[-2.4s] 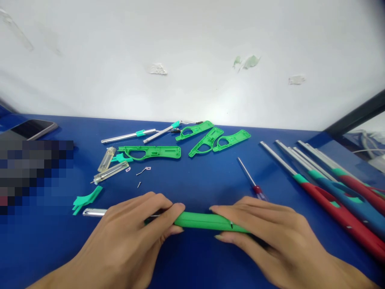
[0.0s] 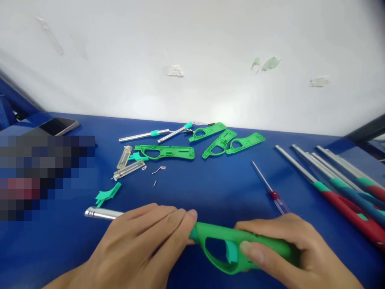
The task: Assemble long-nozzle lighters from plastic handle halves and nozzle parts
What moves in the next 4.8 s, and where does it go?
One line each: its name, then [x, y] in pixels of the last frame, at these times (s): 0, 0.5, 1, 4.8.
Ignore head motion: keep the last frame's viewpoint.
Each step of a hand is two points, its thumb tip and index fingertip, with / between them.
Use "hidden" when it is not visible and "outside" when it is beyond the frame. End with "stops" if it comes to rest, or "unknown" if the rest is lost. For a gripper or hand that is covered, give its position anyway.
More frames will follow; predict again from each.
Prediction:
green long-nozzle lighter: [214, 236] [216, 225] [216, 224] [242, 182]
right hand: [236, 244]/[231, 231] [232, 239]/[243, 254] [239, 236]/[243, 247] [266, 204]/[256, 189]

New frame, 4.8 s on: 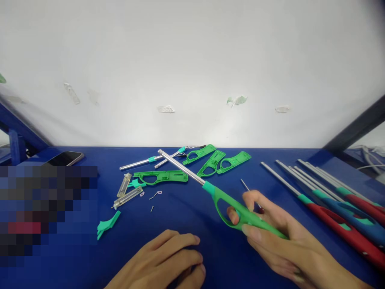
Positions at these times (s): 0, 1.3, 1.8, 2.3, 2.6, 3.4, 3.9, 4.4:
green long-nozzle lighter: [227, 203] [226, 200] [230, 202] [230, 195] [213, 214] [199, 216] [199, 213] [202, 213]
right hand: [244, 222]/[241, 208] [244, 207]/[226, 189] [248, 205]/[230, 182] [251, 207]/[230, 195] [230, 226]/[204, 218] [219, 244]/[206, 250] [224, 250]/[211, 231] [231, 233]/[222, 220]

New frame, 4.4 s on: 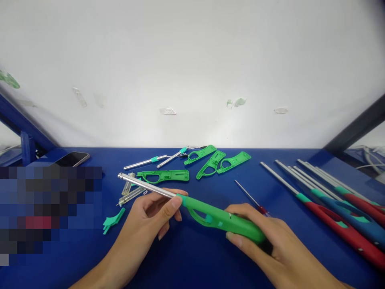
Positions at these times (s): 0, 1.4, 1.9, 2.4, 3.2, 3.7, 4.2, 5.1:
green long-nozzle lighter: [202, 210] [226, 214] [225, 213] [226, 211] [229, 207] [228, 207] [234, 206] [251, 176]
left hand: [182, 193]/[185, 194] [152, 177]/[153, 182] [146, 183]/[155, 185] [142, 186]/[160, 186] [145, 185]/[155, 181] [145, 184]/[155, 179] unknown
right hand: [230, 229]/[221, 217] [233, 222]/[228, 221] [233, 222]/[228, 220] [236, 220]/[228, 216] [237, 215]/[227, 207] [237, 214]/[226, 206] [240, 211]/[232, 205] [257, 187]/[253, 185]

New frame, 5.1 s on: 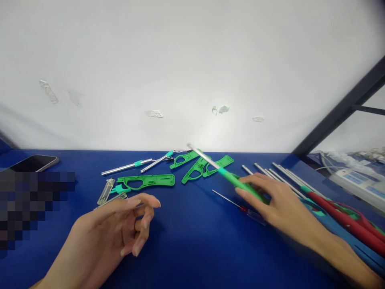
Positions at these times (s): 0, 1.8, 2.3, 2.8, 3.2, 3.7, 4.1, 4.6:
green long-nozzle lighter: [233, 179] [208, 241] [208, 241] [192, 256] [170, 245] [171, 245] [172, 244] [174, 241]
screwdriver with clear and red handle: [242, 209] [230, 191] [249, 176] [290, 185] [283, 194] [269, 202] [272, 200] [284, 199]
right hand: [238, 189]/[236, 188] [235, 195]/[238, 202] [253, 185]/[247, 183] [269, 178]/[261, 177] [266, 194]/[271, 230] [249, 204]/[249, 230] [254, 202]/[252, 227] [256, 204]/[257, 174]

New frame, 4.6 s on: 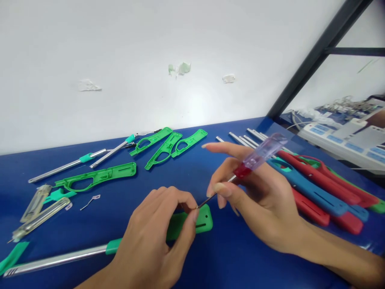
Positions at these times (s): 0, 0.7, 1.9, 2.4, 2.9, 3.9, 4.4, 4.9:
green long-nozzle lighter: [128, 243] [127, 243] [127, 242] [127, 240] [132, 236] stops
screwdriver with clear and red handle: [242, 171] [242, 166] [236, 170] [235, 191] [231, 196] [222, 201] [217, 199] [220, 206]
left hand: [187, 209]/[195, 213] [188, 209]/[195, 216] [189, 212]/[196, 220] [192, 211]/[200, 212] [202, 213]/[209, 217] [203, 218]/[210, 216] [203, 219]/[212, 215] [204, 221]/[213, 217]
right hand: [212, 183]/[208, 146] [216, 177]/[224, 135] [208, 194]/[270, 106] [208, 201]/[219, 192] [217, 213]/[231, 168] [220, 217]/[210, 176] [228, 197]/[209, 187] [212, 226]/[226, 192]

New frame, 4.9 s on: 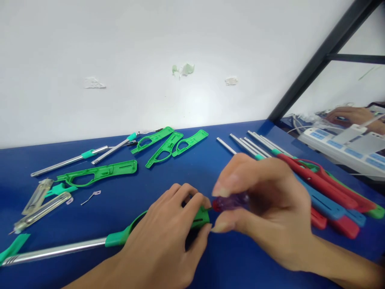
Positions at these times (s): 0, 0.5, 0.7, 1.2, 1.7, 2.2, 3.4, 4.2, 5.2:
screwdriver with clear and red handle: [219, 204] [219, 201] [217, 199] [217, 200] [213, 201] [213, 202] [210, 195] [221, 201] [226, 199]
left hand: [203, 220]/[211, 216] [203, 212]/[205, 215] [199, 209]/[202, 219] [202, 207]/[208, 215] [195, 207]/[206, 220] [197, 207]/[206, 222] [197, 207]/[207, 221] [202, 210]/[214, 217] [203, 213]/[218, 215]
right hand: [210, 223]/[225, 190] [230, 214]/[213, 185] [232, 196]/[216, 179] [196, 218]/[200, 210] [196, 220]/[203, 220] [193, 236]/[204, 211] [213, 200]/[197, 164] [222, 206]/[223, 191] [226, 199]/[232, 197]

